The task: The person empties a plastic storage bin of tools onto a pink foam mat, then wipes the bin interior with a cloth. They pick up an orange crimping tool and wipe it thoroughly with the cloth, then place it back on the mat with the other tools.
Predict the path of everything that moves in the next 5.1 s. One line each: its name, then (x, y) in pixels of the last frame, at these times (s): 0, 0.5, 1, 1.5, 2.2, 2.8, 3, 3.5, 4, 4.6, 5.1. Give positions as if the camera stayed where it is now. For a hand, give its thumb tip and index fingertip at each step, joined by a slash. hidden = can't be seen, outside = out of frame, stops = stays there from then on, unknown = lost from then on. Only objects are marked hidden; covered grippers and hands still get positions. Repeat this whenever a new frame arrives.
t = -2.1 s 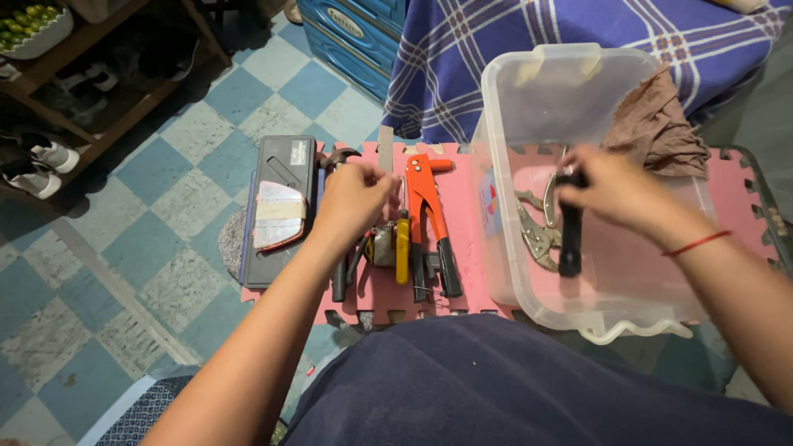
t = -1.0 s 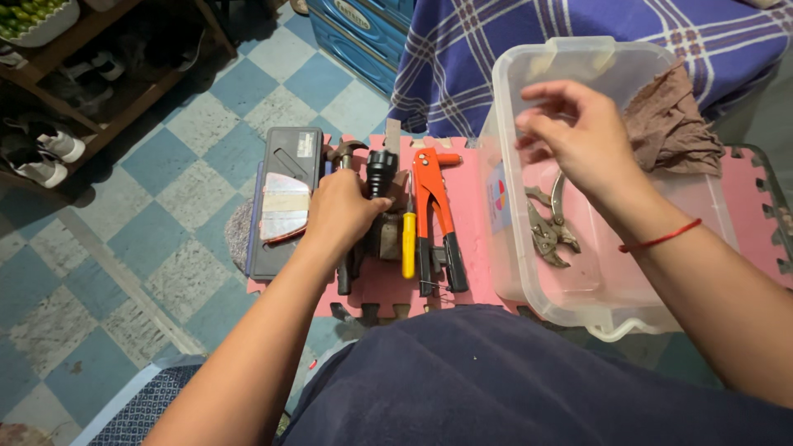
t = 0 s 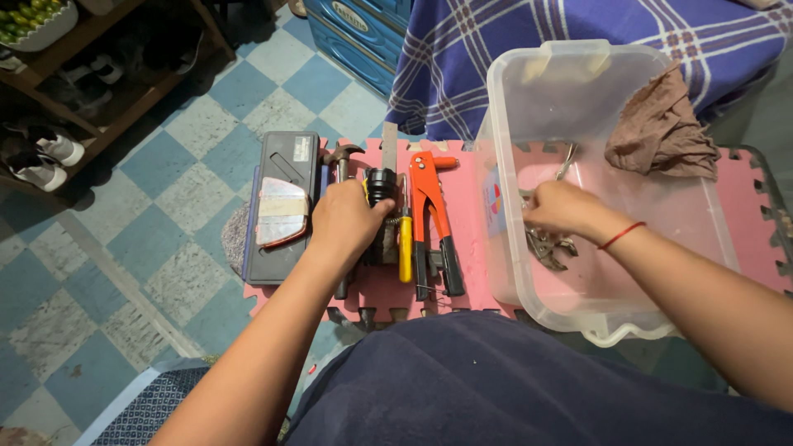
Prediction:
yellow utility knife: hidden hidden (548, 177) (479, 141) (352, 212) (357, 217) (358, 216) (354, 241) stops
metal locking pliers: (548, 235) (548, 235) (548, 235) (548, 235) (548, 235) (550, 230) (552, 226) (580, 196) (486, 167) (324, 184) (347, 193)
left hand: (390, 204)/(361, 204) (384, 158)/(377, 158) (378, 140)/(386, 159) (456, 157)/(441, 151) (357, 209)/(344, 208) (358, 196)/(342, 183) (362, 188)/(349, 175) (389, 148)/(382, 142) (439, 211)/(440, 59) (353, 213)/(298, 188) (383, 223)/(324, 200)
right hand: (525, 218)/(540, 228) (516, 222)/(525, 224) (565, 175)/(558, 165) (474, 136)/(458, 127) (550, 218)/(569, 182) (533, 245)/(564, 167) (535, 241)/(577, 182) (574, 214)/(581, 220) (523, 206)/(500, 133) (488, 145)/(478, 52) (539, 184)/(545, 186)

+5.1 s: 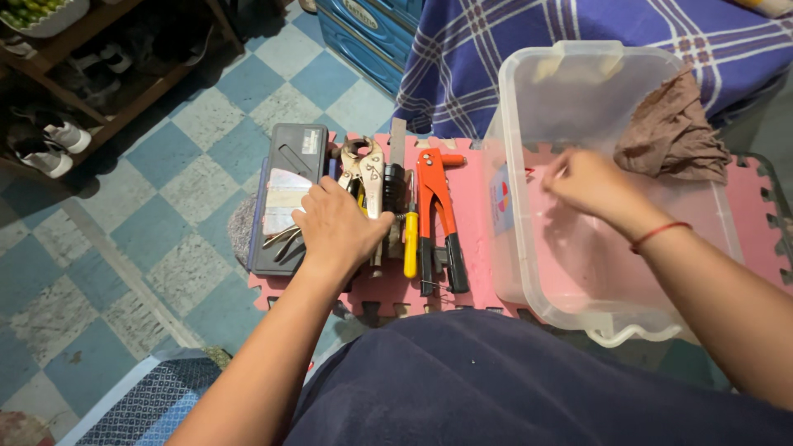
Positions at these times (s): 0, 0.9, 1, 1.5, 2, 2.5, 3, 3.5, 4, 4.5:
red utility knife: (529, 173) (534, 173) (534, 173) (473, 144) (405, 179) (415, 190) (415, 210) stops
silver adjustable wrench: hidden hidden hidden hidden hidden hidden (578, 117) (408, 171) (375, 192) hidden
brown cloth: (673, 134) (673, 134) (673, 134) (673, 134) (673, 134) (673, 134) (673, 134) (673, 134) (668, 127) (750, 92)
left hand: (389, 215)/(332, 191) (367, 205)/(339, 188) (369, 201)/(339, 185) (452, 161)/(458, 118) (413, 204)/(394, 195) (405, 215)/(398, 208) (378, 123)/(379, 153) (423, 170)/(397, 192) (382, 211)/(360, 200) (418, 161)/(404, 145)
right hand: (547, 183)/(553, 185) (521, 212)/(534, 218) (530, 189)/(536, 195) (502, 149)/(493, 154) (537, 159)/(533, 159) (508, 205)/(509, 203) (574, 153)/(562, 161) (438, 195)/(430, 196) (678, 134)/(701, 94) (712, 138)/(723, 110)

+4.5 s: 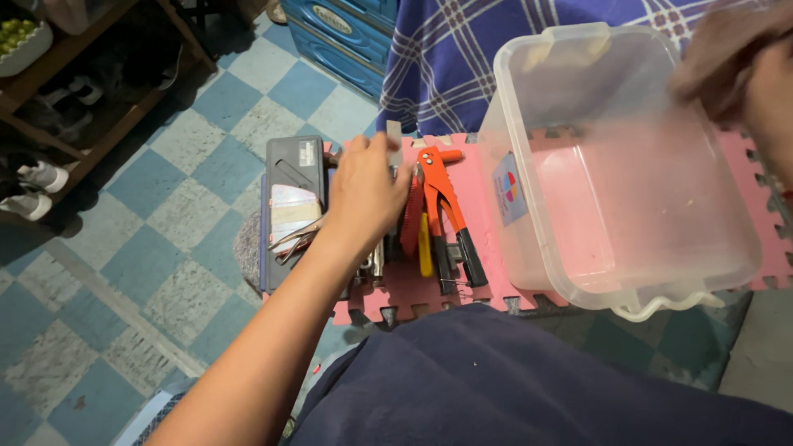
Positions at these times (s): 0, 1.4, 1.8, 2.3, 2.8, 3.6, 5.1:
brown cloth: (725, 59) (541, 133) (523, 134) (498, 136) (496, 223) (501, 151) (578, 143)
clear plastic storage bin: (613, 171) (595, 172) (591, 170) (587, 169) (588, 169) (589, 170) (598, 175)
left hand: (409, 163)/(392, 148) (479, 158)/(454, 86) (477, 153)/(452, 81) (479, 151)/(451, 86) (478, 155)/(456, 87) (482, 153)/(456, 85) (573, 135)/(574, 128)
right hand: (693, 107)/(700, 79) (530, 174)/(530, 147) (529, 214)/(526, 208) (514, 172)/(519, 120) (482, 239)/(477, 230) (514, 197)/(504, 190) (605, 107)/(587, 83)

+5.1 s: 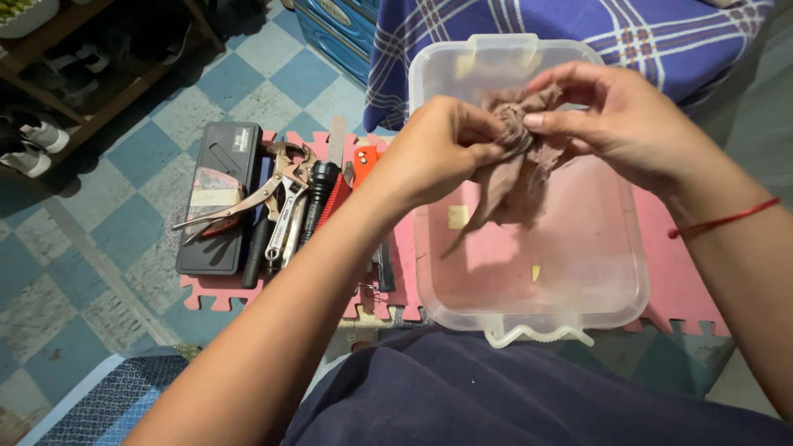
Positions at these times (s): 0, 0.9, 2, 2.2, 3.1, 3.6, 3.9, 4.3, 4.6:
brown cloth: (514, 155) (459, 148) (527, 279) (510, 131) (549, 47) (533, 234) (512, 261) stops
left hand: (503, 146)/(507, 139) (431, 151)/(403, 83) (428, 143)/(402, 87) (431, 143)/(402, 90) (426, 146)/(408, 89) stops
right hand: (537, 120)/(527, 95) (469, 214)/(463, 192) (508, 287)/(530, 282) (508, 141)/(507, 133) (567, 57)/(557, 36) (542, 217)/(527, 205) (478, 192)/(482, 167) (469, 199)/(481, 192) (707, 80)/(713, 68)

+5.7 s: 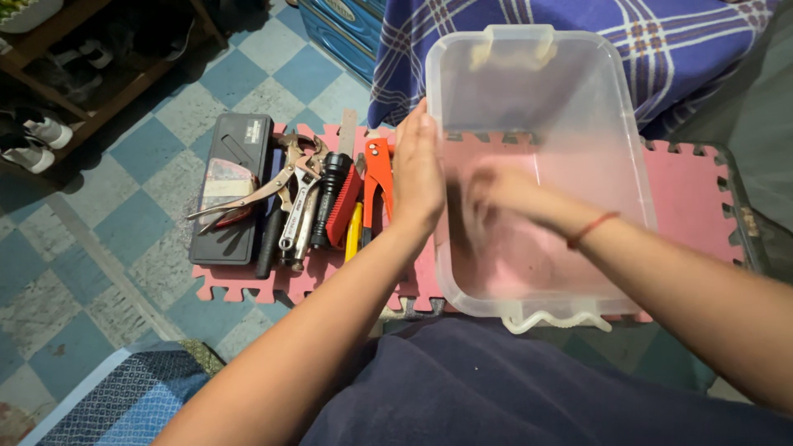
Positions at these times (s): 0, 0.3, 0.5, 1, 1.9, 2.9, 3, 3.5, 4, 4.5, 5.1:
brown cloth: (481, 204) (458, 122) (459, 196) (484, 274) (576, 194) (700, 170) (686, 152) (677, 139) (666, 122) (649, 98) (471, 115)
clear plastic storage bin: (538, 176) (535, 177) (532, 176) (535, 178) (546, 172) (666, 178) (663, 182) (692, 177) (695, 195) (688, 193) (688, 193)
orange crimping tool with black grips: (378, 192) (378, 192) (378, 192) (378, 192) (378, 192) (378, 192) (378, 192) (358, 194) (366, 193) (412, 171) (446, 182)
left hand: (424, 118)/(425, 95) (422, 116)/(418, 93) (410, 114)/(409, 95) (440, 143)/(422, 82) (456, 135)/(432, 82) (326, 185)/(311, 176) (345, 194)/(319, 184) (375, 212)/(352, 189) (403, 207)/(357, 181) (398, 167)/(440, 165) (420, 135)/(476, 154)
right hand: (473, 197)/(464, 187) (453, 151)/(437, 121) (467, 208)/(451, 187) (479, 270)/(461, 270) (596, 182)/(615, 170) (726, 129)/(746, 132) (711, 125)/(730, 128) (601, 171)/(610, 155) (626, 187)/(661, 171) (630, 98)/(654, 53) (501, 135)/(488, 109)

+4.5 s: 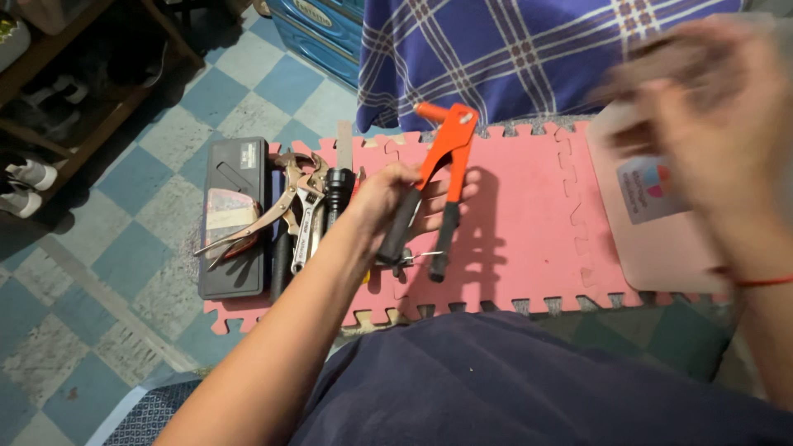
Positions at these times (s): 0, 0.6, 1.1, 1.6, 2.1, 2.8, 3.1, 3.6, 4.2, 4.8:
brown cloth: (675, 81) (490, 116) (537, 89) (624, 111) (555, 110) (536, 147) (546, 170) (569, 178) (539, 146) (502, 174)
orange crimping tool with black grips: (440, 180) (481, 188) (497, 189) (507, 194) (511, 201) (501, 193) (506, 205) (500, 201) (484, 181) (478, 177)
left hand: (415, 175)/(457, 168) (440, 142)/(494, 153) (438, 152)/(496, 162) (467, 159)/(509, 174) (494, 168)/(512, 172) (502, 187)/(507, 153) (501, 200)/(515, 173) (487, 193)/(502, 173) (490, 170)/(496, 139) (483, 178)/(472, 136)
right hand: (655, 83)/(675, 36) (522, 133)/(507, 109) (593, 98)/(582, 86) (694, 71)/(672, 76) (539, 120)/(554, 107) (523, 124)/(522, 117) (542, 149)/(533, 131) (566, 143)/(562, 129) (517, 116)/(515, 101) (503, 110)/(502, 98)

